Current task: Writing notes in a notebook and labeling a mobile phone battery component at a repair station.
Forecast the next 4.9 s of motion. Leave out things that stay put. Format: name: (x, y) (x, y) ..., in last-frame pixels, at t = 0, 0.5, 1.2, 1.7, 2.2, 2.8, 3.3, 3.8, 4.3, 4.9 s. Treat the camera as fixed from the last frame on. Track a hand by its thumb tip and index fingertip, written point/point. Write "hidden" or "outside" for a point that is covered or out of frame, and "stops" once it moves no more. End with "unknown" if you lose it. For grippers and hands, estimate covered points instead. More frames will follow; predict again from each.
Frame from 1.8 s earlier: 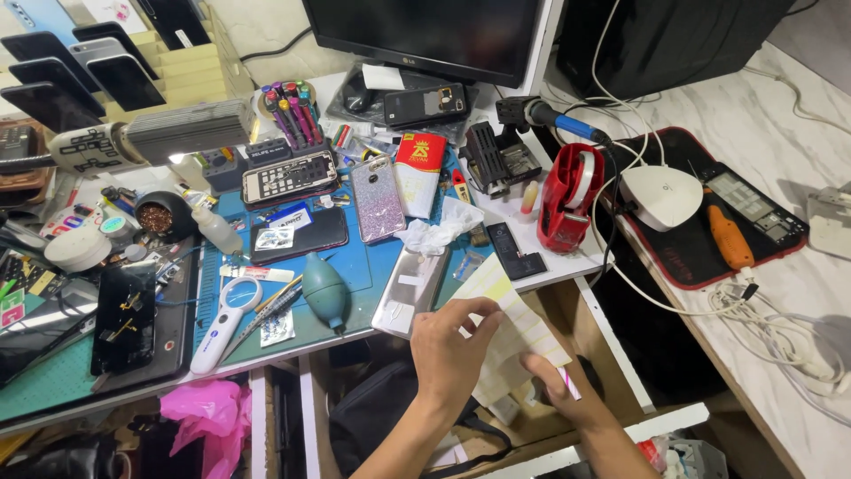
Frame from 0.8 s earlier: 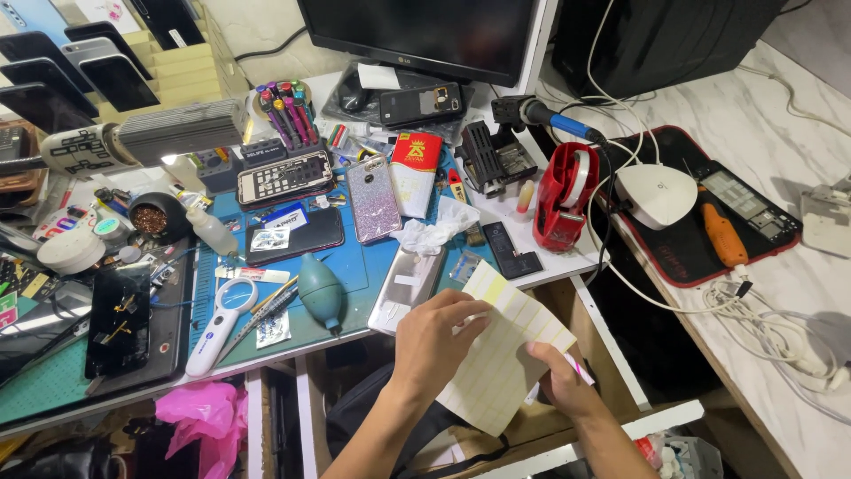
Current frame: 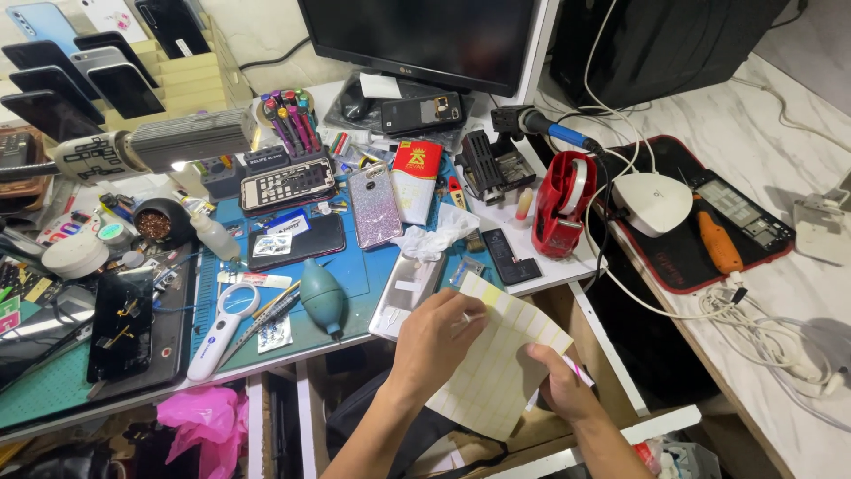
sheet of sticker labels: (497, 357) (504, 356) (498, 372) (512, 356) (511, 352) (517, 338) (520, 328) (499, 330) (506, 336) (503, 335)
white and pink pen: (578, 371) (594, 360) (576, 373) (575, 375) (577, 374) (590, 361) (553, 357) (564, 355) (580, 360) (579, 359)
left hand: (483, 319)/(481, 314) (451, 353)/(457, 334) (490, 328)/(487, 317) (497, 321)/(494, 314) (491, 326)/(487, 324) (394, 291)/(394, 296) unknown
right hand: (528, 345)/(498, 342) (542, 330)/(528, 317) (522, 343)/(502, 319) (524, 347)/(506, 315) (526, 343)/(510, 317) (534, 329)/(538, 301) (527, 330)/(516, 319) (518, 328)/(515, 305) (531, 329)/(530, 300) (531, 329)/(528, 302)

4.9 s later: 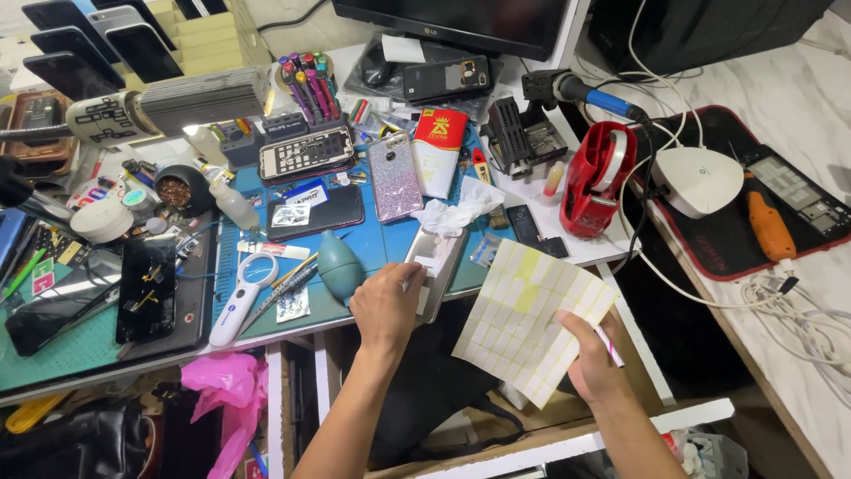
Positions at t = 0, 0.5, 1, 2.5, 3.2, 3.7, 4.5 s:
sheet of sticker labels: (532, 319) (532, 321) (532, 321) (523, 372) stops
white and pink pen: (609, 346) (609, 347) (609, 349) (573, 334) (481, 314) (446, 304) (494, 282)
silver smartphone: (432, 270) (432, 270) (432, 270) (422, 273) (433, 295) (407, 285) (411, 285)
small white sticker label: (428, 271) (426, 272) (423, 273) (416, 275) (428, 299) (405, 291) (411, 282)
left hand: (420, 270)/(417, 272) (420, 269)/(414, 277) (419, 278)/(411, 263) (403, 311)/(419, 311) (413, 319)/(435, 319) (415, 316)/(429, 315) (391, 333)/(403, 284)
right hand: (558, 313)/(557, 284) (559, 314)/(557, 287) (559, 314)/(559, 287) (547, 333)/(571, 306) (462, 301)/(451, 276) (433, 291)/(402, 277) (478, 265)/(475, 255)

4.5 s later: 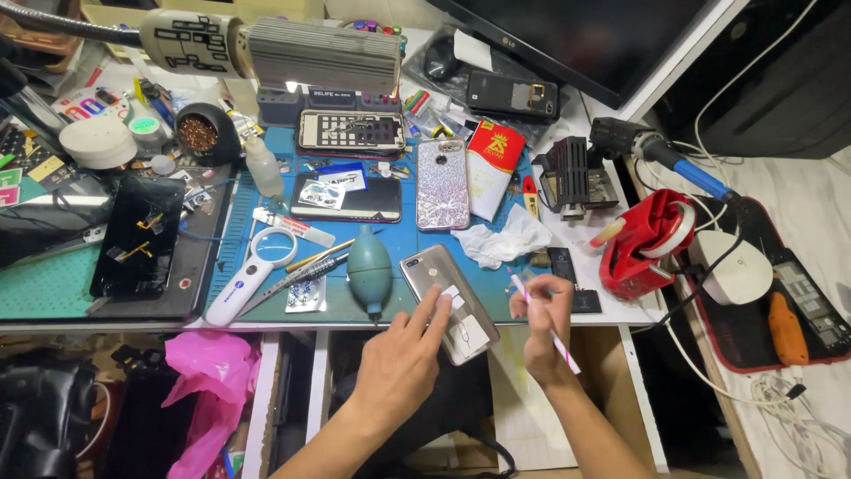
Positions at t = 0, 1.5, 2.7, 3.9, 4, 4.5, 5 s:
white and pink pen: (547, 326) (492, 282) (499, 298) (502, 313) (502, 313) (502, 314) (508, 311)
left hand: (417, 351)/(445, 303) (435, 339)/(445, 316) stops
right hand: (535, 304)/(529, 291) (450, 292)/(450, 292) (459, 297)/(460, 303) (458, 312)/(463, 321) (457, 312)/(461, 321) (458, 311)/(462, 320) (465, 307)/(468, 317)

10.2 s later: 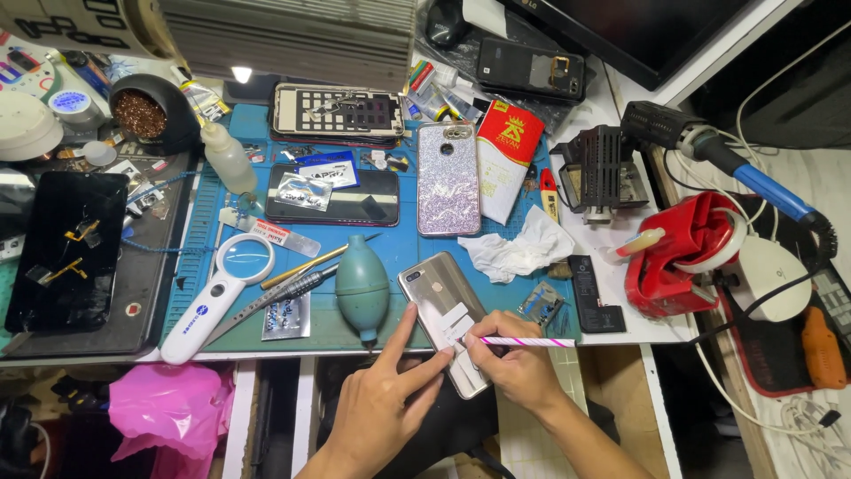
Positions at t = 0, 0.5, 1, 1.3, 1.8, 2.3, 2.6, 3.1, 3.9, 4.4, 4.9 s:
white and pink pen: (519, 341) (518, 341) (517, 344) (516, 343) (517, 343) (544, 326) (525, 338) (518, 341) stops
right hand: (469, 338)/(473, 345) (468, 337)/(472, 346) (466, 338)/(470, 347) (467, 338)/(470, 347) (468, 338)/(470, 347) (488, 320)/(490, 329) (473, 335)/(476, 342) (468, 337)/(471, 346) (471, 331)/(474, 341) (470, 333)/(473, 342) (467, 337)/(471, 346)

